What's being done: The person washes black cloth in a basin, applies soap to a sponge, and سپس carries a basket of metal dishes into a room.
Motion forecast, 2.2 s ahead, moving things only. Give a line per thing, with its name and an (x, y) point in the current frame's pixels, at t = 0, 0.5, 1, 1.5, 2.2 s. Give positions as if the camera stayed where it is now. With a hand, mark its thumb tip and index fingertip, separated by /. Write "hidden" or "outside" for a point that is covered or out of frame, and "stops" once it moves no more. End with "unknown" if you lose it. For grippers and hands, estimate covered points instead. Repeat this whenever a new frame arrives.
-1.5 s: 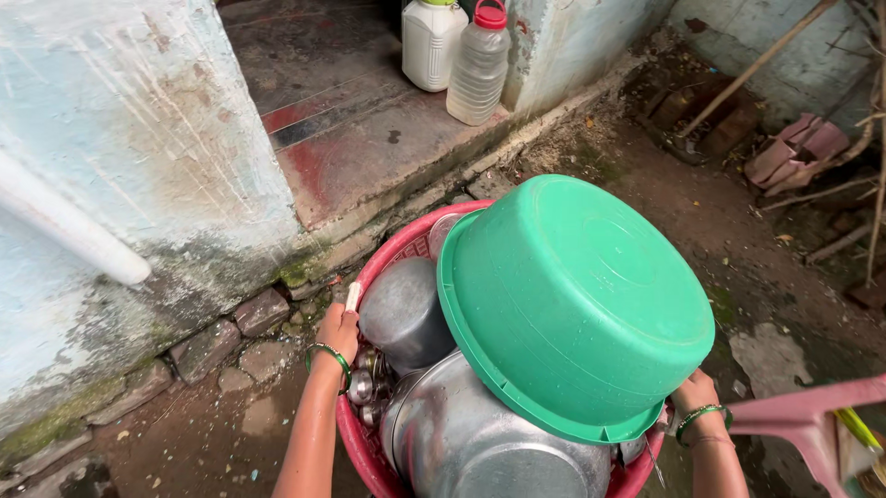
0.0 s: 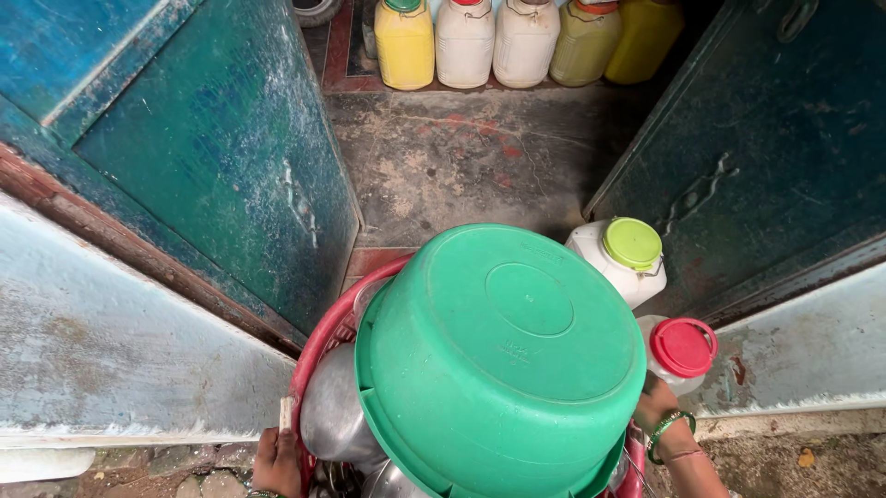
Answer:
red basket of metal dishes topped with a green basin: (468, 404) outside outside outside outside
left hand: (288, 427)/(295, 433) (311, 465)/(313, 471) (368, 468)/(363, 470) (384, 479)/(379, 476) outside/(417, 463)
right hand: (621, 385)/(624, 371) outside outside outside outside

